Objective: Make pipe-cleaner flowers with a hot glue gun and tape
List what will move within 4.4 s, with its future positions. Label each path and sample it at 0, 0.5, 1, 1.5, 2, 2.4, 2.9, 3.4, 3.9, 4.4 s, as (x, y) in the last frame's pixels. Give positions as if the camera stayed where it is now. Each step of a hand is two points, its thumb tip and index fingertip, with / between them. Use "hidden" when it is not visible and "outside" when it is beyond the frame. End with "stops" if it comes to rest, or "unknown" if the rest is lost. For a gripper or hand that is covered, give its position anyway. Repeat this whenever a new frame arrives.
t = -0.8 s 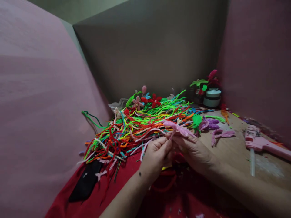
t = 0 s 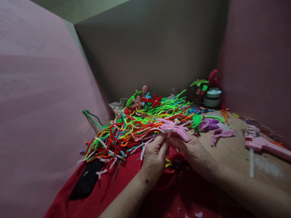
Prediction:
pink pipe-cleaner flower: (173, 128) (174, 129) (176, 129) (177, 129) (175, 128) (176, 128) (176, 129) (177, 129) (177, 127) (182, 130)
left hand: (169, 142)/(172, 145) (172, 143)/(174, 142) (175, 144)/(177, 150) (171, 146)/(174, 147) (170, 143)/(174, 147) (173, 141)/(174, 144) (171, 141)/(175, 138) (170, 141)/(173, 148) (170, 141)/(171, 150) (159, 135)/(163, 134)
right hand: (171, 138)/(164, 133) (172, 140)/(167, 140) (173, 140)/(169, 138) (174, 138)/(171, 133) (171, 141)/(167, 136) (174, 141)/(169, 136) (173, 141)/(171, 140) (174, 140)/(170, 140) (174, 139)/(174, 137) (183, 136)/(178, 134)

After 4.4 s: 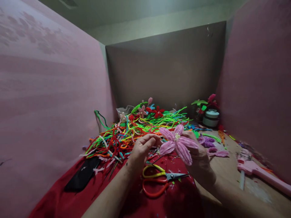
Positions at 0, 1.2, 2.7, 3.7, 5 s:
pink pipe-cleaner flower: (177, 139) (172, 146) (179, 132) (174, 139) (173, 139)
left hand: (157, 140)/(161, 141) (166, 152)/(169, 161) (168, 149)/(168, 153) (170, 148)/(172, 154) (172, 156)/(174, 151)
right hand: (177, 145)/(174, 142) (174, 151)/(169, 145) unknown

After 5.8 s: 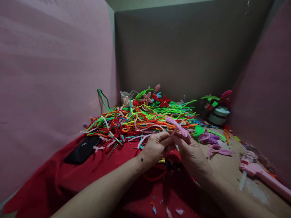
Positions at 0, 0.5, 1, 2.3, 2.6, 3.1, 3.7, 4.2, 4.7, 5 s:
left hand: (176, 137)/(173, 146) (175, 141)/(178, 148) (170, 141)/(175, 140) (174, 138)/(174, 146) (174, 139)/(175, 146) (172, 136)/(177, 146) (178, 146)/(175, 150) (175, 141)/(173, 144) (171, 139)/(169, 147) (166, 135)/(165, 141)
right hand: (174, 138)/(172, 136) (176, 138)/(177, 141) (173, 139)/(173, 134) (176, 138)/(174, 136) (176, 139)/(176, 137) (175, 137)/(173, 139) (175, 137)/(173, 136) (176, 135)/(175, 136) (177, 135)/(175, 135) (178, 134)/(179, 136)

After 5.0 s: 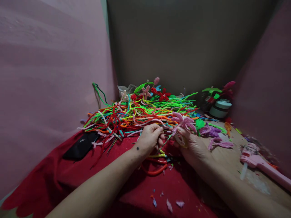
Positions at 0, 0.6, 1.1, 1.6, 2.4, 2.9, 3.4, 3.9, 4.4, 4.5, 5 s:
left hand: (165, 129)/(165, 135) (175, 142)/(171, 145) (176, 141)/(172, 137) (171, 133)/(173, 139) (176, 133)/(178, 139) (171, 134)/(175, 137) (175, 134)/(175, 136) (173, 140)/(173, 142) (174, 134)/(171, 143) (176, 134)/(172, 143) (176, 136)/(178, 140)
right hand: (178, 128)/(179, 129) (177, 129)/(176, 130) (176, 130)/(176, 127) (174, 133)/(173, 125) (174, 133)/(173, 132) (172, 134)/(170, 128) (175, 133)/(172, 129) (174, 133)/(172, 129) (174, 134)/(172, 128) (174, 133)/(172, 129) (176, 134)/(176, 131)

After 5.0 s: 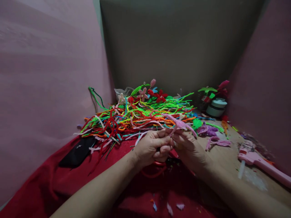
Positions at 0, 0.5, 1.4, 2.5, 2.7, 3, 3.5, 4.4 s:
left hand: (173, 138)/(175, 141) (169, 139)/(168, 136) (173, 134)/(172, 137) (170, 135)/(174, 137) (173, 135)/(171, 142) (172, 137)/(178, 138) (165, 138)/(170, 136) (173, 135)/(171, 144)

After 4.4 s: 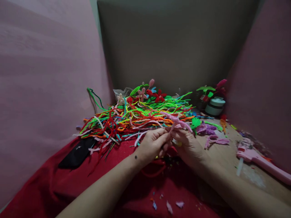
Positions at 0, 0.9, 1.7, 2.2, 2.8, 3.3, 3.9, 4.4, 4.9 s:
left hand: (171, 134)/(170, 143) (173, 133)/(170, 139) (166, 139)/(167, 139) (170, 133)/(169, 142) (171, 133)/(174, 139) (167, 134)/(170, 139) (169, 133)/(170, 141) (166, 138)/(170, 138) (173, 133)/(170, 141)

